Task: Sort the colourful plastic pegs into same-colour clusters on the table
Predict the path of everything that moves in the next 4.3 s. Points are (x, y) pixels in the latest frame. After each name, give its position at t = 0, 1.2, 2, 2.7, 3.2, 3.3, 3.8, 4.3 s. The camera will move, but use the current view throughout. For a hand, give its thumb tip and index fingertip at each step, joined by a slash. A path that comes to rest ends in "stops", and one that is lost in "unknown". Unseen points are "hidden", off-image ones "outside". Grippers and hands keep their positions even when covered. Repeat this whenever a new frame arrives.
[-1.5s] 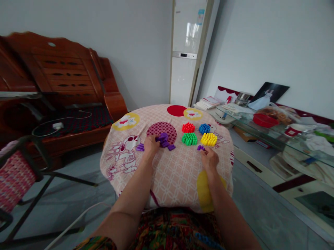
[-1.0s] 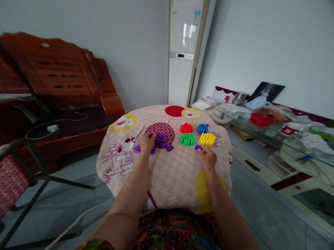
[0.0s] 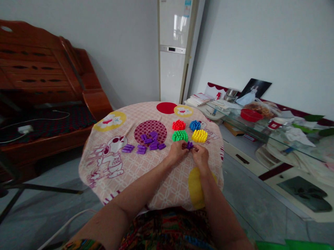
purple peg block: (153, 134) (153, 133) (186, 147) (185, 146) hidden hidden hidden hidden
left hand: (187, 150)/(188, 146) (155, 134)/(155, 131) (182, 148)/(186, 144) (187, 151)/(187, 144) (177, 144)/(178, 140) (168, 139)/(169, 135) (145, 148)/(144, 146) (133, 150)/(131, 146)

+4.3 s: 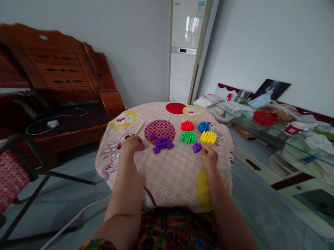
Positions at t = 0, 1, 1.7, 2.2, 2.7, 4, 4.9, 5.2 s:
purple peg block: (141, 146) (192, 148) (193, 148) hidden hidden hidden hidden hidden
left hand: (143, 147)/(141, 143) (191, 144)/(193, 146) (190, 146)/(191, 146) (160, 133)/(161, 132) (159, 135)/(160, 135) (182, 141)/(183, 140) (157, 136)/(159, 134) (160, 142)/(162, 140)

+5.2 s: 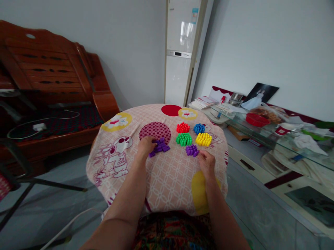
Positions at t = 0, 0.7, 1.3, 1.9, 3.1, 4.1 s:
purple peg block: (156, 142) (191, 152) hidden hidden hidden hidden
purple peg block: hidden hidden hidden hidden (161, 146) (187, 151)
left hand: (156, 144)/(157, 142) (187, 155)/(192, 154) (186, 148)/(187, 147) (164, 139)/(164, 135) (179, 150)/(182, 144) (186, 154)/(185, 154)

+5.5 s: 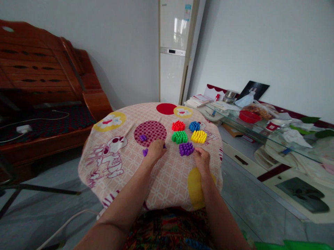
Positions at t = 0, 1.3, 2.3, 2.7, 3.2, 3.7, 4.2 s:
purple peg block: (146, 152) hidden (182, 153) hidden hidden hidden hidden
left hand: (164, 149)/(164, 148) (153, 149)/(152, 145) (179, 154)/(184, 153) (186, 155)/(190, 155) (156, 147)/(154, 145) (158, 149)/(158, 149) (193, 151)/(193, 151)

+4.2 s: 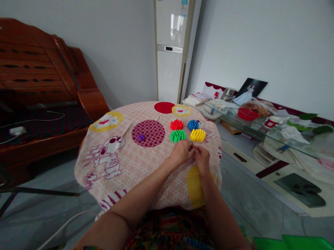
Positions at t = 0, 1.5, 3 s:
purple peg block: (141, 138) (146, 138) (178, 149)
left hand: (191, 150)/(192, 150) (147, 138)/(145, 138) (177, 148)/(177, 150)

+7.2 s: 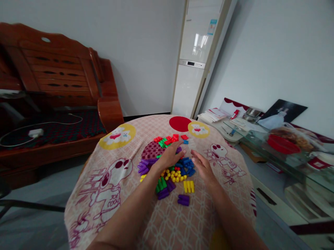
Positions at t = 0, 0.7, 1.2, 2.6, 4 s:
blue peg cluster: (187, 166) (174, 162) (174, 162) (167, 168) hidden
left hand: (185, 150)/(185, 141) (153, 157)/(153, 144) (148, 152)/(142, 146) (185, 192)/(190, 189) (183, 149)/(180, 149)
right hand: (193, 159)/(191, 151) (188, 143)/(184, 142) (168, 139)/(165, 140) (179, 150)/(177, 148) (182, 154)/(180, 152)

